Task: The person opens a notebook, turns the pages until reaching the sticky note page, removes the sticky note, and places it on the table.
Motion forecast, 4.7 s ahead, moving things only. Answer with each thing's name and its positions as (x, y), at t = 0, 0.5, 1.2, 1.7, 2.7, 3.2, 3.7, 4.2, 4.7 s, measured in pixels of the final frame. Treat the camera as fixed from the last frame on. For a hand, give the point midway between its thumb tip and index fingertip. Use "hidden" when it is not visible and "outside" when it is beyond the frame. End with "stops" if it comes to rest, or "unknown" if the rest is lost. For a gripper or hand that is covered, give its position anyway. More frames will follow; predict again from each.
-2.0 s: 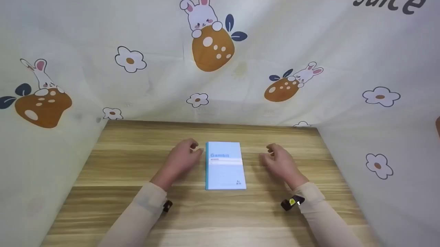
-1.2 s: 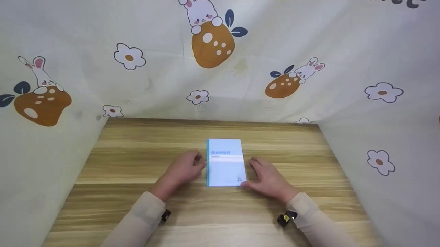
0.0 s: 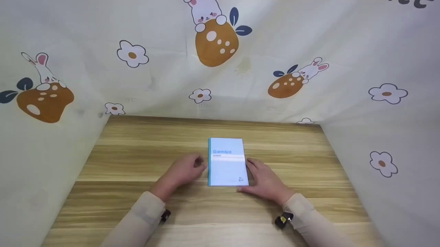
light blue notebook: (228, 162) (228, 162) (228, 160) (228, 159) (227, 158) (227, 158) (227, 159) (223, 159) (215, 159)
left hand: (202, 165) (203, 165) (216, 170) (228, 172) (236, 167) (234, 165) (227, 164) (207, 159) (191, 162)
right hand: (239, 177) (239, 176) (240, 172) (241, 168) (239, 163) (242, 165) (246, 165) stops

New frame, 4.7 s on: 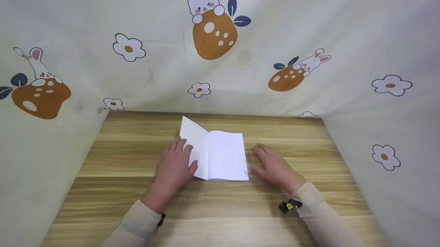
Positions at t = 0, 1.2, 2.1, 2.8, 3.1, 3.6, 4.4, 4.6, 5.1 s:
right hand: (250, 159) (245, 162) (233, 172) (223, 176) (224, 175) (225, 176) (231, 179) (232, 179) (235, 176)

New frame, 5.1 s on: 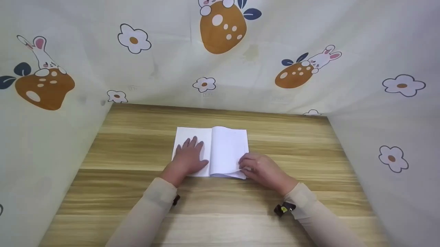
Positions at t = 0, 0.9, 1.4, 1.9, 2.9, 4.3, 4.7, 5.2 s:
left hand: (201, 153) (232, 165) (231, 165) (226, 160) (194, 159) (167, 171) (163, 175) (164, 174)
right hand: (238, 172) (236, 165) (236, 161) (244, 152) (231, 159) (229, 163) stops

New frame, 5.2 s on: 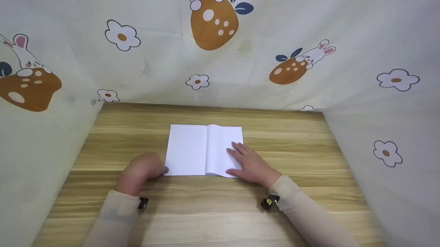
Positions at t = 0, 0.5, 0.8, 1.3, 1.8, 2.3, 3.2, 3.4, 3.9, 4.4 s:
left hand: (158, 174) (190, 153) (193, 155) stops
right hand: (225, 162) (224, 161) (225, 161) (224, 161) (225, 161) (225, 171) (230, 175) (230, 175) (232, 175) (231, 170)

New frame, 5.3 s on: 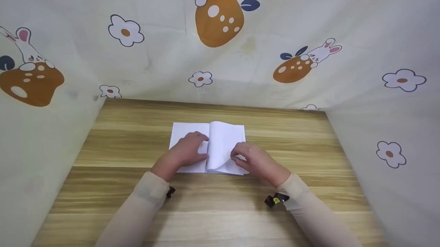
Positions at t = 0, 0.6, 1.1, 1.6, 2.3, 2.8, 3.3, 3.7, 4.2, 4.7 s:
left hand: (205, 151) (225, 160) (222, 159) (218, 157) (213, 156) (211, 155) (206, 154) (192, 153) (174, 159) (169, 163)
right hand: (229, 160) (228, 158) (227, 152) (239, 146) (231, 156) (228, 160) stops

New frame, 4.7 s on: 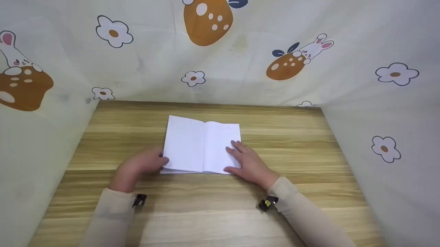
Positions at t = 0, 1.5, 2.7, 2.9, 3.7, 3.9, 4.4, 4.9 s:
left hand: (163, 165) (183, 153) (187, 157) stops

